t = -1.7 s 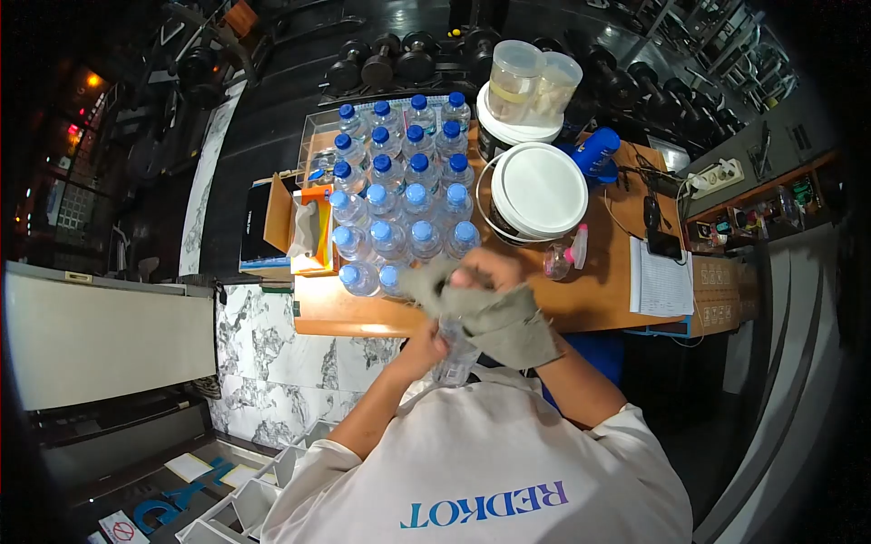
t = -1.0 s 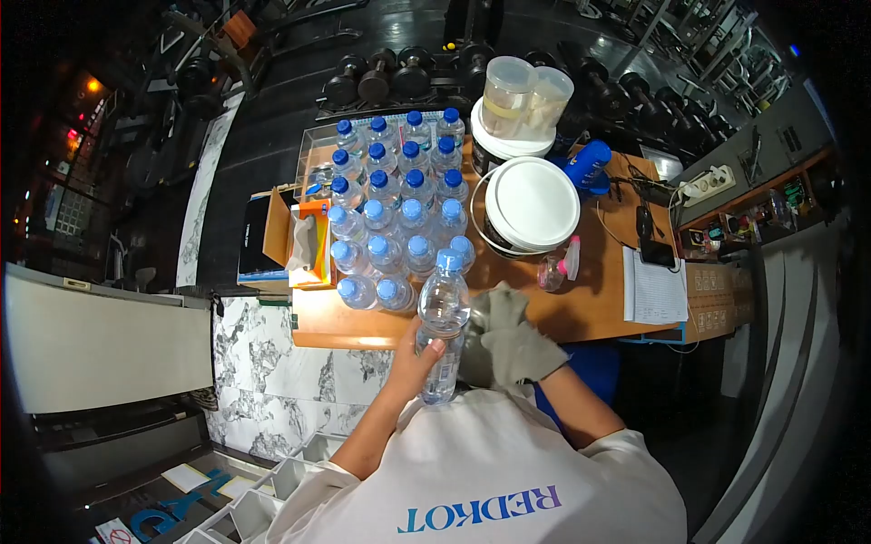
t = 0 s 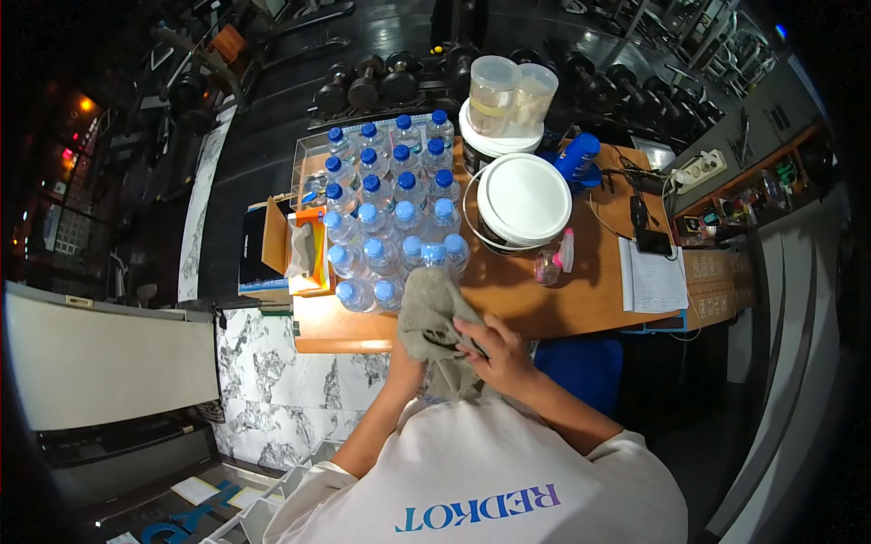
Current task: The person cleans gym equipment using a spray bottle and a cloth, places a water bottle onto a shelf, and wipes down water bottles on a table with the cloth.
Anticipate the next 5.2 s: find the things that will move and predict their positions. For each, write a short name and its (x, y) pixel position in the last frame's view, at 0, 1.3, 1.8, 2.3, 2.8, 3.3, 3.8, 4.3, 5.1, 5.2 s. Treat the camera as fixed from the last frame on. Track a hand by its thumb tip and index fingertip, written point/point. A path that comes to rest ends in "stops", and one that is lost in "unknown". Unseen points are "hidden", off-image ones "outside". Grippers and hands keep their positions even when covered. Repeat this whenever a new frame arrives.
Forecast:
clear water bottle with light blue cap: (435, 326) (443, 344) (431, 336) (446, 334) (428, 313) (428, 310) (444, 335) (413, 316) (384, 306) (385, 310)
grey-green cloth: (438, 330) (467, 275) (452, 279) (476, 278) (445, 342) (450, 334) (467, 281) (410, 337) (417, 374) (428, 375)
left hand: (430, 327)/(429, 305) (429, 352)/(439, 317) (417, 351)/(432, 315) (396, 344)/(452, 315) (406, 330)/(431, 303) (406, 321)/(433, 308) (415, 326)/(443, 308) (375, 329)/(413, 315) (358, 318)/(387, 301) (357, 319)/(391, 305)
right hand: (464, 353)/(461, 311) (511, 247)/(511, 221) (454, 315)/(457, 253) (452, 299)/(454, 250) (441, 359)/(430, 344) (444, 367)/(431, 355) (463, 298)/(453, 275) (425, 372)/(409, 351) (434, 388)/(416, 358) (445, 379)/(434, 347)

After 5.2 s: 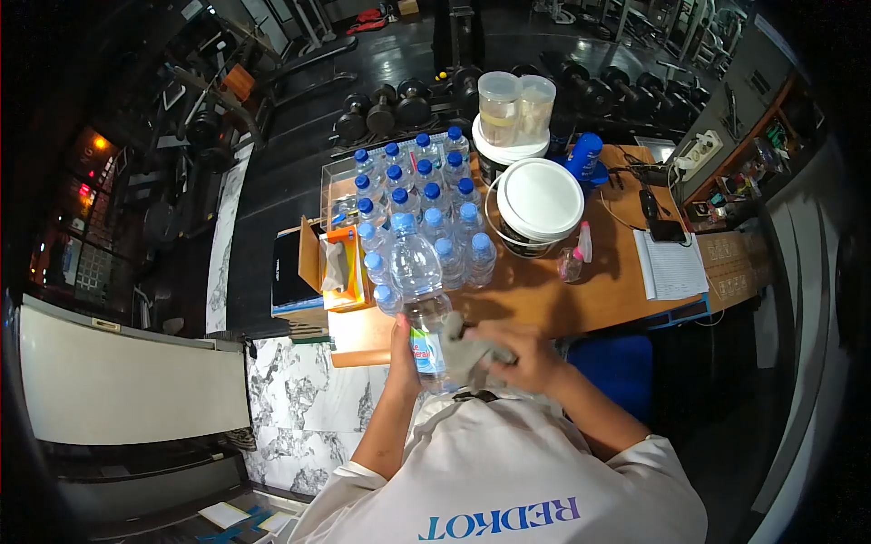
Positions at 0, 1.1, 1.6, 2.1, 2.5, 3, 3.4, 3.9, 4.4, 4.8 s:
clear water bottle with light blue cap: (423, 302) (419, 324) (419, 314) (464, 296) (448, 296) (416, 311) (418, 289) (413, 321) (411, 319) (442, 319)
grey-green cloth: (468, 354) (438, 348) (454, 328) (494, 296) (503, 327) (452, 318) (449, 298) (458, 264) (436, 333) (440, 315)
left hand: (398, 310)/(428, 298) (371, 307)/(423, 290) (378, 299)/(411, 278) (455, 279)/(434, 250) (391, 273)/(434, 251) (358, 302)/(386, 264) (415, 308)/(387, 272) (372, 316)/(416, 294) (372, 311)/(413, 288) (459, 326)/(436, 287)
right hand: (485, 357)/(473, 325) (453, 380)/(433, 361) (475, 339)/(462, 314) (496, 297)/(496, 269) (522, 319)/(507, 293) (452, 343)/(445, 271) (443, 312)/(448, 261) (463, 275)/(459, 247) (455, 339)/(432, 312) (450, 318)/(417, 314)

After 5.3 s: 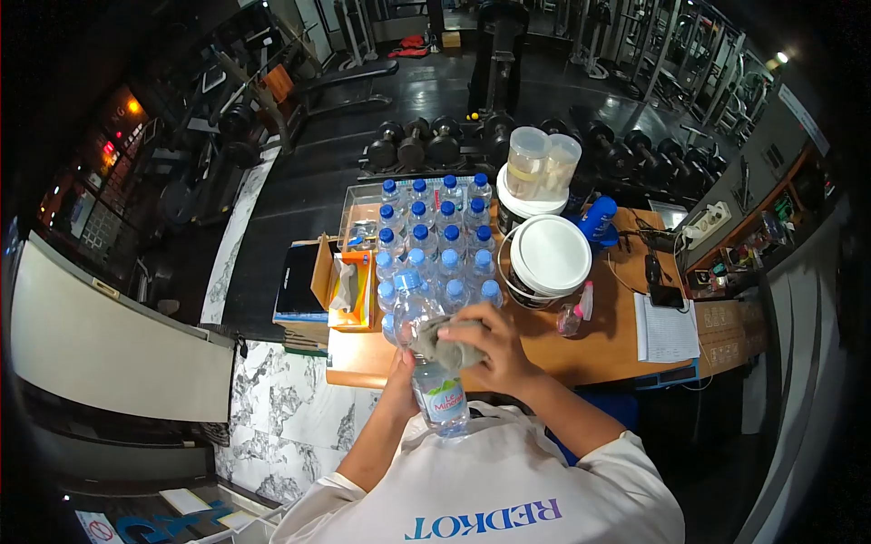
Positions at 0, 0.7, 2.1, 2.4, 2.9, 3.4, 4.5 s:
clear water bottle with light blue cap: (430, 354) (430, 347) (424, 331) (392, 334) (403, 336) (349, 335) (309, 316)
grey-green cloth: (448, 345) (448, 334) (444, 354) (479, 381) (419, 333) (449, 343) (325, 354)
left hand: (397, 347)/(435, 325) (408, 337)/(424, 310) (388, 317)/(416, 299) (345, 309)/(387, 293) (359, 316)/(406, 304) (303, 314)/(344, 289) (278, 304)/(305, 282)
right hand: (456, 352)/(442, 330) (460, 345)/(441, 315) (468, 371)/(452, 340) (492, 377)/(476, 361) (448, 355)/(429, 326) (458, 345)/(443, 326) (338, 361)/(319, 339)

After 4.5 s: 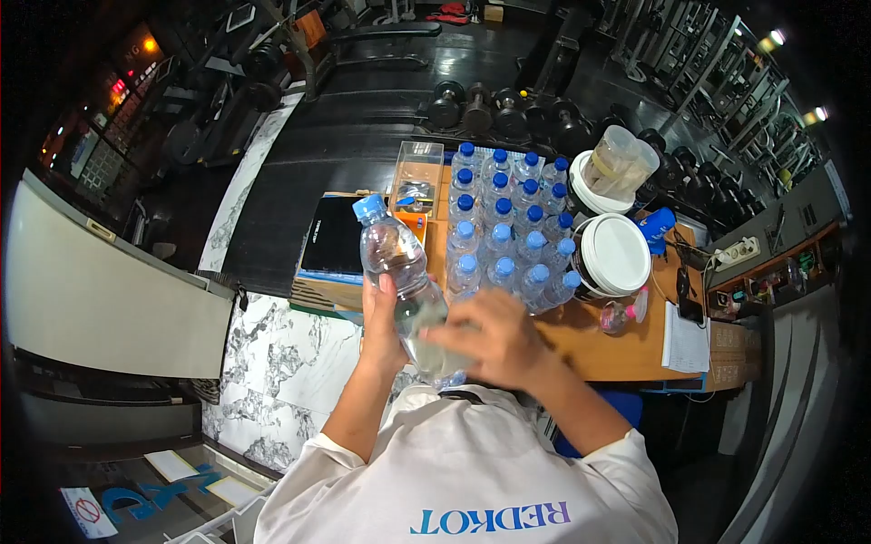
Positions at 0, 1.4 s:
clear water bottle with light blue cap: (408, 291) (489, 306)
grey-green cloth: (438, 343) (490, 293)
left hand: (376, 273)/(396, 245) (454, 289)/(480, 268)
right hand: (450, 351)/(437, 325) (509, 322)/(487, 286)

